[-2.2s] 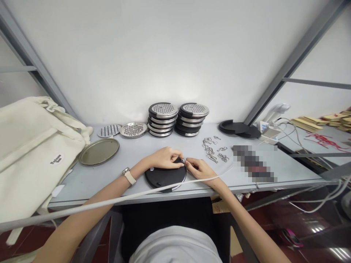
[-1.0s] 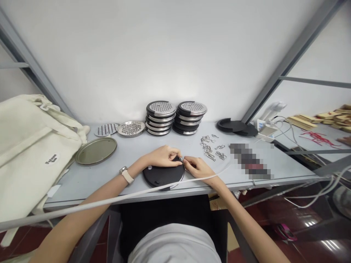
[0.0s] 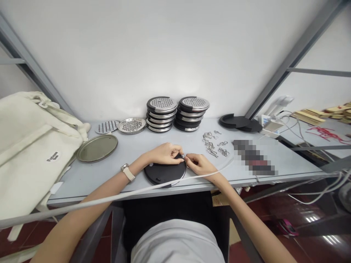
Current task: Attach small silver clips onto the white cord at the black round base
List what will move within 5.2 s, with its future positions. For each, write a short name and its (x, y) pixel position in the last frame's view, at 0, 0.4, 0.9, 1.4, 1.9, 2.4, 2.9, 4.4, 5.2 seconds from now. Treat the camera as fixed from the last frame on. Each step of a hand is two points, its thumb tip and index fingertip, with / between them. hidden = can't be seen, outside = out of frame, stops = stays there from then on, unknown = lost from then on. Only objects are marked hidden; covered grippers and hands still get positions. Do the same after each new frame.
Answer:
left hand: (181, 161)/(181, 159) (181, 161)/(180, 159) (181, 161)/(180, 159) (182, 162)/(181, 159) (182, 162)/(183, 159) (183, 162)/(180, 159) (183, 163)/(180, 159) (181, 164)/(187, 153) (182, 166)/(188, 151)

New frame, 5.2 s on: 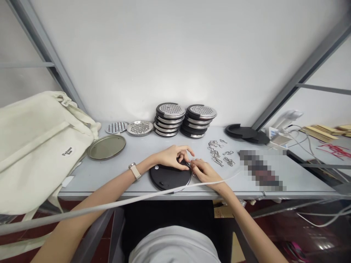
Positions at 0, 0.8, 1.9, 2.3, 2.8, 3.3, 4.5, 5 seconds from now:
left hand: (188, 171)/(194, 157) (188, 171)/(195, 157) (187, 171)/(193, 158) (187, 171)/(193, 158) (187, 170)/(193, 159) (188, 171)/(193, 160) (185, 166)/(192, 160) (185, 165)/(180, 164)

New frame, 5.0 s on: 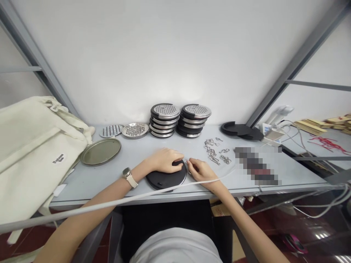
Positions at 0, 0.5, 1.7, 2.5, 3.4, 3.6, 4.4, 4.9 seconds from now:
left hand: (182, 166)/(176, 165) (184, 169)/(180, 167) (185, 169)/(184, 165) (184, 169)/(184, 165) (185, 168)/(190, 161) (185, 169)/(190, 162) (185, 168)/(190, 165) (185, 168)/(189, 166)

